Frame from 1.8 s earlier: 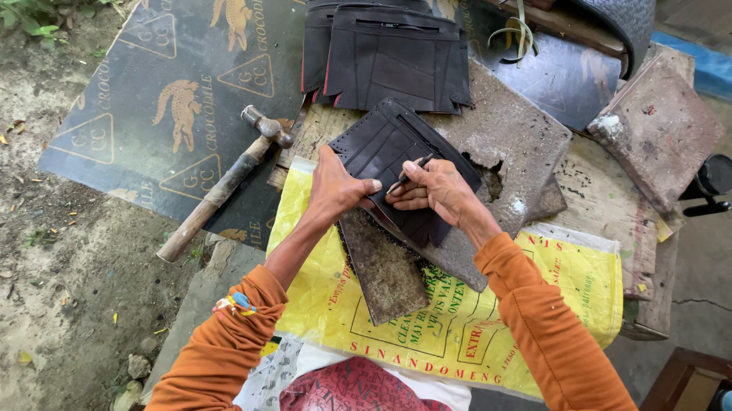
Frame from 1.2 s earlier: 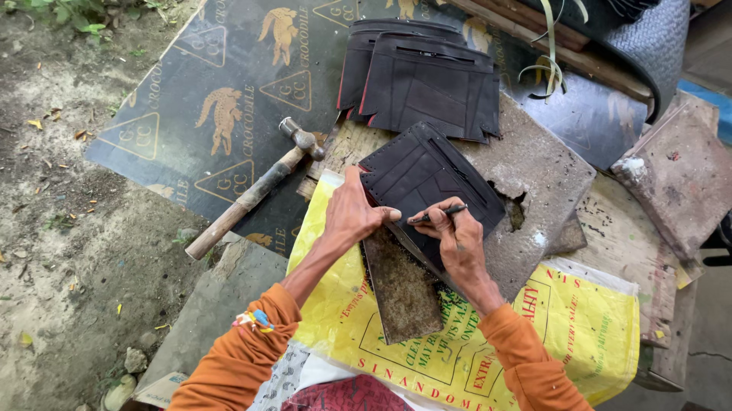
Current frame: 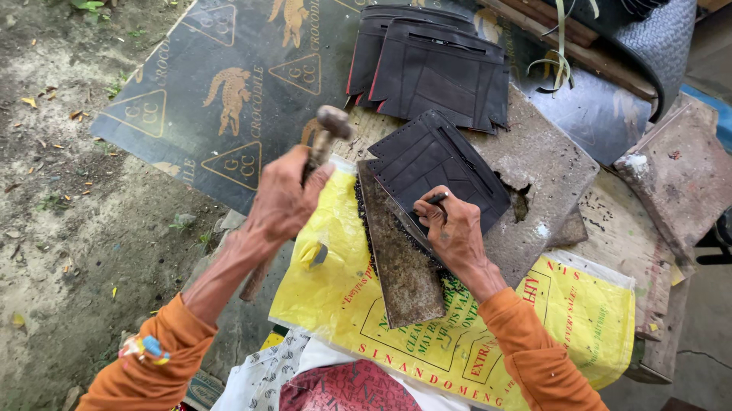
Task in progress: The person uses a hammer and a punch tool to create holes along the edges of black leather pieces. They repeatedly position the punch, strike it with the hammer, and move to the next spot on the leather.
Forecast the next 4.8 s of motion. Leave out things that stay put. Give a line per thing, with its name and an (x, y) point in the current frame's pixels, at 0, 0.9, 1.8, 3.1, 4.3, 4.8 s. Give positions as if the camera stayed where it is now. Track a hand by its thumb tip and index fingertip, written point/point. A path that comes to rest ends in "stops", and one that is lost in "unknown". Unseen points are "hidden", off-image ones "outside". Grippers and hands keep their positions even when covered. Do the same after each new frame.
ball-peen hammer with wooden handle: (295, 196) (351, 210) (373, 205) (363, 206) (352, 223) (351, 223)
slim metal hole punch: (430, 203) (426, 209) (431, 208) (435, 213) (455, 220) (446, 217)
left hand: (328, 168)/(313, 179) (396, 208)/(370, 204) (421, 206)/(398, 198) (410, 207)/(382, 200) (391, 223)/(370, 218) (389, 225)/(366, 220)
right hand: (423, 200)/(423, 205) (418, 204)/(422, 203) (421, 208)/(424, 209) (426, 210)/(429, 213) (461, 209)/(454, 217) (440, 216)/(437, 221)

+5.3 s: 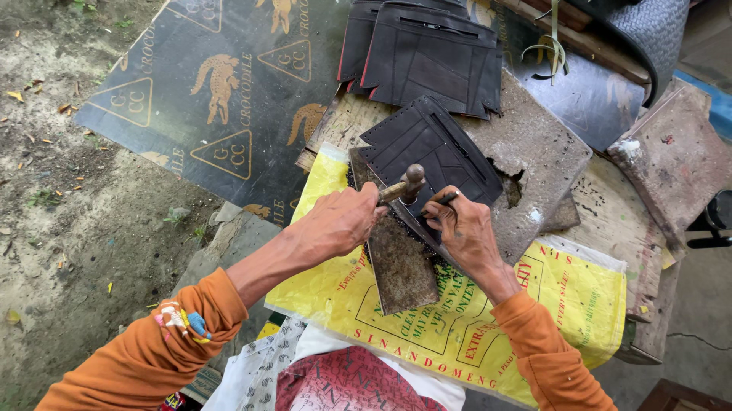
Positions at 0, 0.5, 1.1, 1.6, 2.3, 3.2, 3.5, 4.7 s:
ball-peen hammer with wooden handle: (347, 210) (348, 211) (366, 211) (422, 153) (243, 179) (248, 170) (248, 170) (301, 196)
slim metal hole punch: (439, 203) (438, 204) (434, 212) (435, 209) (460, 206) (447, 191) (438, 195) (429, 196)
black leather wallet panel with zipper: (431, 166) (431, 166) (431, 166) (431, 166) (431, 166) (434, 145) (424, 144) (427, 149)
left hand: (385, 211)/(363, 205) (385, 212)/(361, 208) (420, 210)/(394, 202) (445, 176)/(423, 175) (294, 163)/(279, 146) (405, 183)/(388, 140) (400, 179)/(383, 138) (342, 177)/(338, 177)
right hand: (433, 202)/(432, 208) (434, 202)/(430, 208) (429, 207)/(432, 206) (428, 210)/(431, 206) (458, 198)/(452, 205) (442, 185)/(437, 191) (436, 191)/(432, 194) (420, 191)/(422, 198)

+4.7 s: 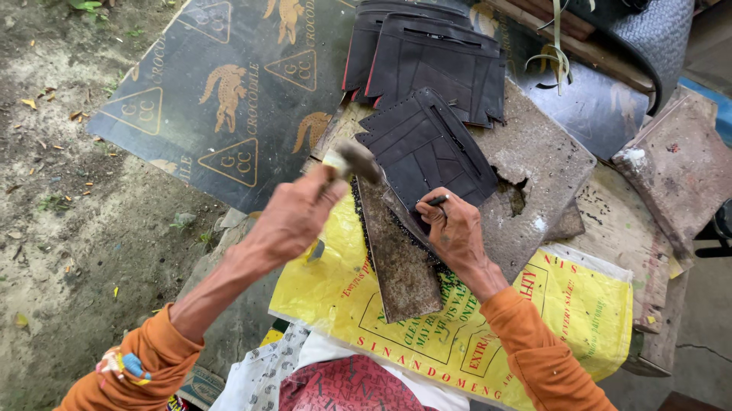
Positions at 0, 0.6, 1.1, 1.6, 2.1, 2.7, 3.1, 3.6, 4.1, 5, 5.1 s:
ball-peen hammer with wooden handle: (303, 205) (436, 158) (351, 199) (363, 201) (411, 170) (343, 220) (344, 218) (349, 203) (350, 205) (376, 225) (378, 219)
slim metal hole punch: (431, 204) (435, 204) (439, 204) (436, 203) (432, 209) (446, 206) (448, 211) (445, 211) (445, 213) (436, 228) (436, 223)
left hand: (343, 186)/(340, 186) (443, 196)/(425, 182) (399, 197)/(370, 191) (409, 203)/(382, 194) (444, 184)/(421, 180) (385, 219)/(361, 216) (380, 216)/(357, 212) (390, 201)/(362, 195) (394, 206)/(365, 200) (432, 221)/(410, 212) (419, 222)/(392, 218)
right hand: (423, 199)/(424, 206) (425, 208)/(428, 205) (430, 200)/(431, 207) (426, 202)/(428, 206) (425, 207)/(427, 204) (442, 201)/(439, 208) (443, 210)/(439, 217) (438, 211)/(437, 214) (436, 212)/(436, 214) (435, 213)/(432, 211) (434, 213)/(431, 209)

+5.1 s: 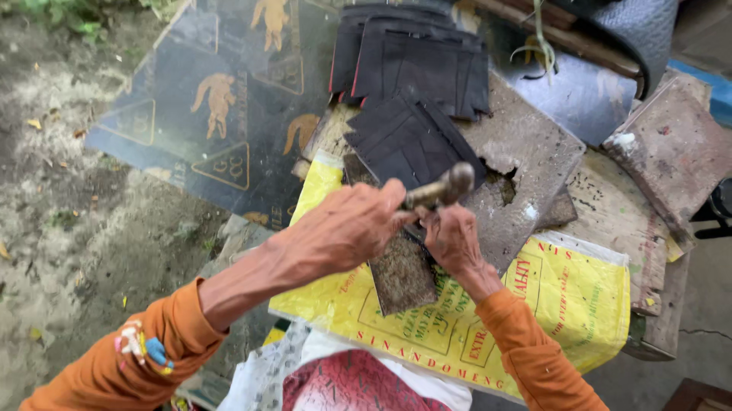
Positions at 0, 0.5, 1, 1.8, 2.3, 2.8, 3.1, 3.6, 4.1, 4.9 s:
ball-peen hammer with wooden handle: (366, 213) (360, 210) (380, 209) (259, 199) (250, 194) stops
slim metal hole punch: (429, 217) (437, 210) (436, 216) (459, 205) (488, 161) (532, 245) (522, 229) (518, 232) (524, 223) (421, 184)
black leather wallet panel with zipper: (415, 156) (415, 156) (415, 156) (415, 156) (415, 156) (452, 184) (454, 182) (461, 179) (463, 171) (457, 168)
left hand: (406, 215)/(380, 212) (398, 215)/(369, 208) (424, 207)/(398, 203) (296, 185)/(278, 179) (367, 178)/(352, 155) (413, 142)/(415, 132) (422, 167)/(423, 156) (435, 178)/(439, 162) (427, 177)/(438, 159) (420, 166)/(430, 152)
right hand: (426, 207)/(424, 204) (430, 206)/(430, 210) (429, 210)/(427, 212) (454, 191)/(444, 191) (486, 146)/(488, 140) (542, 232)/(519, 232) (533, 220)/(513, 216) (528, 223)/(509, 222) (528, 220)/(516, 219) (413, 180)/(414, 183)

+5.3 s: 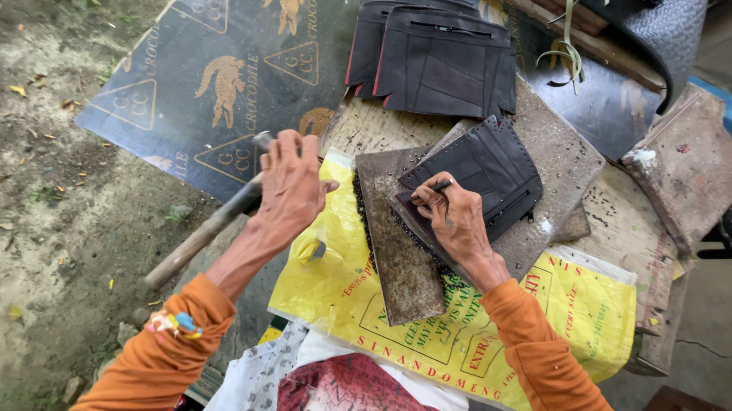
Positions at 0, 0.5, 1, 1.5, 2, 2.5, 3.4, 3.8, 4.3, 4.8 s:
ball-peen hammer with wooden handle: (234, 205) (223, 217) (322, 201) (423, 140) (341, 190) (348, 199) (358, 205) (346, 196) (379, 189) (365, 204)
slim metal hole punch: (431, 190) (430, 192) (421, 192) (420, 192) (431, 196) (430, 195) (427, 203) (436, 198) (429, 203) (436, 205)
left hand: (333, 182)/(311, 149) (268, 195)/(239, 182) (363, 183)/(346, 192) (436, 164)/(425, 153) (384, 193)/(356, 188) (388, 201)/(358, 190) (396, 210)/(362, 204) (389, 198)/(358, 191) (422, 194)/(399, 181) (402, 213)/(372, 204)
right hand: (423, 188)/(424, 195) (420, 190)/(422, 195) (412, 187)/(418, 194) (413, 192)/(414, 187) (421, 191)/(425, 197) (422, 194)/(424, 199) (421, 196)/(424, 193) (428, 197)/(430, 202) (421, 201)/(427, 205) (429, 202)/(432, 203)

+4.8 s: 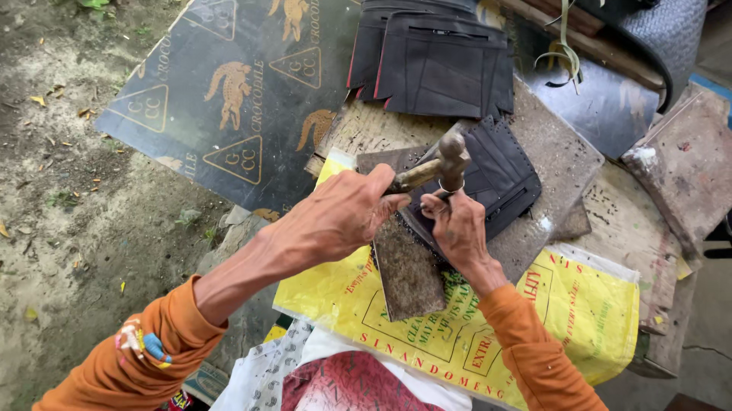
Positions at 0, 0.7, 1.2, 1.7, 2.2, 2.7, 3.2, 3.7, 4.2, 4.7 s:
ball-peen hammer with wooden handle: (366, 194) (367, 193) (376, 209) (364, 195) (386, 194) (443, 139) (375, 171) (383, 164) (389, 162) (362, 145)
slim metal hole punch: (437, 200) (437, 204) (438, 209) (447, 208) (443, 210) (440, 211) (465, 203) (452, 192) (454, 201) (445, 203)
left hand: (402, 203)/(373, 196) (408, 197)/(379, 186) (426, 203)/(409, 195) (398, 203)/(371, 192) (418, 205)/(392, 195) (451, 185)/(429, 176) (403, 182)/(381, 173) (417, 180)/(391, 156) (420, 172)/(398, 154) (390, 142)/(363, 143)
right hand: (431, 197)/(433, 199) (428, 203)/(431, 206) (427, 205)/(433, 205) (440, 205)/(442, 212) (434, 208)/(437, 209) (431, 213)/(434, 207) (460, 195)/(456, 202) (447, 187)/(444, 194) (446, 195)/(442, 202) (437, 201)/(436, 205)

